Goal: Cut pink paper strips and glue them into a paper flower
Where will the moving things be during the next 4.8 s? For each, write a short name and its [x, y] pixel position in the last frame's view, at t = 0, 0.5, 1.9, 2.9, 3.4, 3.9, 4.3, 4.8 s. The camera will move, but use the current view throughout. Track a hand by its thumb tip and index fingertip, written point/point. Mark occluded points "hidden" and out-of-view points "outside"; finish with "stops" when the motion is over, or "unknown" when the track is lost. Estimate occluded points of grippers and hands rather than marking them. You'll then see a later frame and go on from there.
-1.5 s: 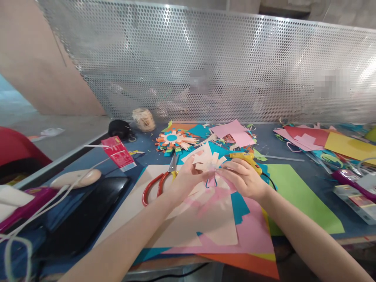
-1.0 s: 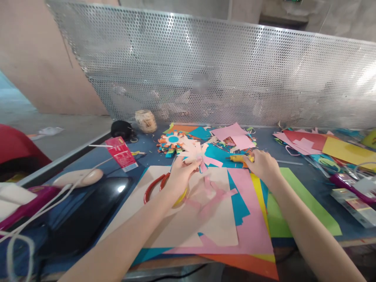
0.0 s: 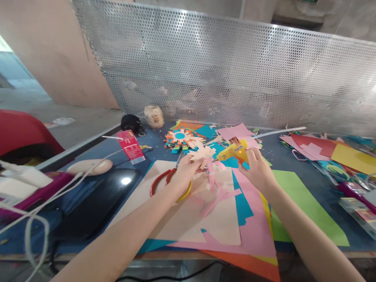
peach and pink paper flower with blue center: [204, 154] [204, 154] [204, 154] [204, 152] [202, 150] [203, 149] [211, 155] [213, 158]
yellow hot glue gun: [234, 150] [234, 150] [234, 149] [235, 151] [234, 150] [239, 153] [238, 163] [238, 164]
left hand: [208, 160]/[199, 162] [208, 160]/[202, 161] [206, 156]/[200, 159] [206, 156]/[198, 160] [204, 155]/[197, 159] [204, 154]/[195, 159] [209, 158]/[200, 162] [213, 161]/[203, 165]
right hand: [241, 161]/[242, 156] [241, 159]/[241, 157] [242, 158]/[241, 157] [239, 161]/[242, 157] [240, 159]/[240, 157] [241, 161]/[243, 155] [235, 165]/[235, 153] [231, 179]/[224, 181]

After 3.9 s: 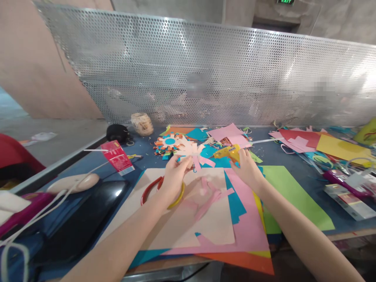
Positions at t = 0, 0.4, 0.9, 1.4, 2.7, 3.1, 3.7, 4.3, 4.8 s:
peach and pink paper flower with blue center: [192, 152] [201, 157] [203, 160] [205, 159] [207, 161] [205, 158] [218, 171] [214, 168] [204, 157]
yellow hot glue gun: [229, 153] [229, 163] stops
left hand: [194, 157]/[185, 163] [199, 161]/[191, 165] [203, 164]/[194, 168] [205, 164]/[202, 159] [206, 166]/[204, 162] [201, 164]/[202, 163] [201, 170]/[206, 155] [208, 172]/[208, 171] [197, 162]/[192, 159]
right hand: [232, 160]/[234, 155] [226, 165]/[225, 153] [222, 179]/[216, 182] [219, 172]/[217, 175] [216, 174]/[220, 168] [221, 167]/[223, 164] [219, 168]/[231, 170] [219, 171]/[216, 163] [234, 154]/[226, 155]

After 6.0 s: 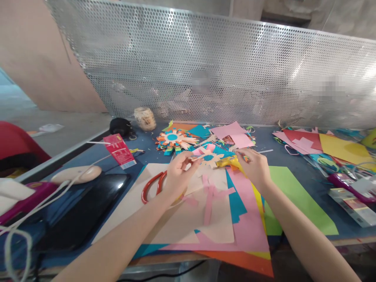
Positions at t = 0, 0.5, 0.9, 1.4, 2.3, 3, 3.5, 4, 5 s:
peach and pink paper flower with blue center: [208, 157] [208, 159] [208, 159] [208, 159] [214, 167] stops
left hand: [200, 161]/[197, 158] [202, 164]/[200, 161] [202, 164]/[199, 162] [201, 164]/[199, 160] [207, 169]/[203, 167] [204, 174]/[211, 175] [204, 174]/[212, 173] [204, 175]/[212, 173] [209, 170]/[209, 171]
right hand: [238, 154]/[232, 152] [238, 155]/[240, 164] [240, 154]/[238, 152] [240, 156]/[241, 157] [261, 139]/[255, 138] [230, 182]/[231, 167] [228, 178]/[223, 172] [229, 179]/[221, 172] [229, 168]/[228, 154]

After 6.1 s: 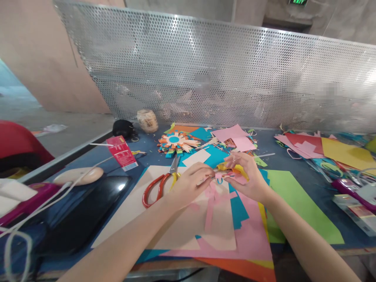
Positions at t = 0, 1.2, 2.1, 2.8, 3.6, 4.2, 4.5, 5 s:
peach and pink paper flower with blue center: [219, 175] [223, 189] [216, 167] [215, 170] [204, 155] [210, 162] [210, 164] [211, 165]
left hand: [211, 177]/[214, 178] [219, 187]/[218, 188] [206, 171]/[211, 170] [206, 173]/[214, 172] [197, 158]/[197, 158] [203, 165]/[202, 164] [205, 165]/[202, 164] [207, 164]/[203, 164]
right hand: [227, 178]/[233, 155] [228, 173]/[231, 153] [236, 162]/[234, 160] [231, 180]/[222, 170] [243, 156]/[240, 157] [240, 158]/[235, 156] [228, 169]/[223, 161] [223, 173]/[223, 178]

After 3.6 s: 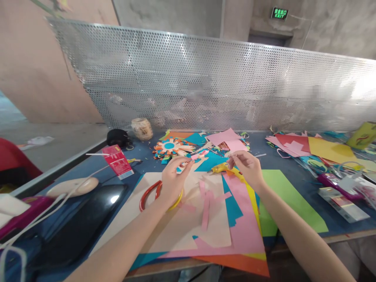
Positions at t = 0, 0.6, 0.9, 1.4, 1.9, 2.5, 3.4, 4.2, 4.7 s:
peach and pink paper flower with blue center: [198, 158] [204, 165] [205, 167] [205, 168] [199, 163] [202, 166] [216, 181] stops
left hand: [192, 162]/[191, 162] [198, 167]/[197, 167] [199, 168]/[196, 167] [201, 167]/[198, 167] [193, 163]/[190, 166] [197, 165]/[194, 166] [210, 180]/[211, 181] stops
right hand: [234, 157]/[232, 158] [231, 160]/[227, 157] [221, 171]/[217, 163] [217, 174]/[217, 179] [237, 158]/[231, 156] [242, 149]/[244, 162] [235, 162]/[233, 160] [271, 182]/[280, 193] [261, 194]/[256, 193]

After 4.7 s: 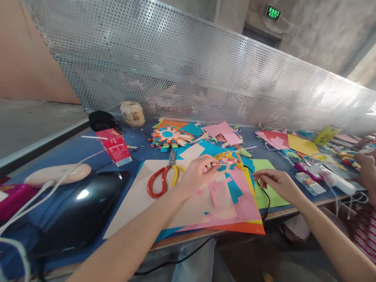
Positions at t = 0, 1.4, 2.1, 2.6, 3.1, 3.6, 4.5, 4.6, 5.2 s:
peach and pink paper flower with blue center: [223, 165] [221, 164] [219, 162] [212, 150] [212, 153] [215, 156] [216, 160] [216, 161] [206, 151]
left hand: [218, 166]/[218, 168] [216, 164]/[216, 164] [216, 159]/[212, 157] [207, 151]/[202, 154] [208, 153]/[203, 156] [212, 156]/[208, 157] [213, 159]/[212, 160] [213, 159]/[212, 160] [203, 151]/[200, 151]
right hand: [259, 176]/[253, 177] [297, 228]/[299, 229] [225, 190]/[219, 191] [304, 236]/[311, 260] [287, 255]/[278, 245] [225, 158]/[223, 145] [221, 156]/[218, 152] [220, 155]/[217, 152] [224, 151]/[221, 147]

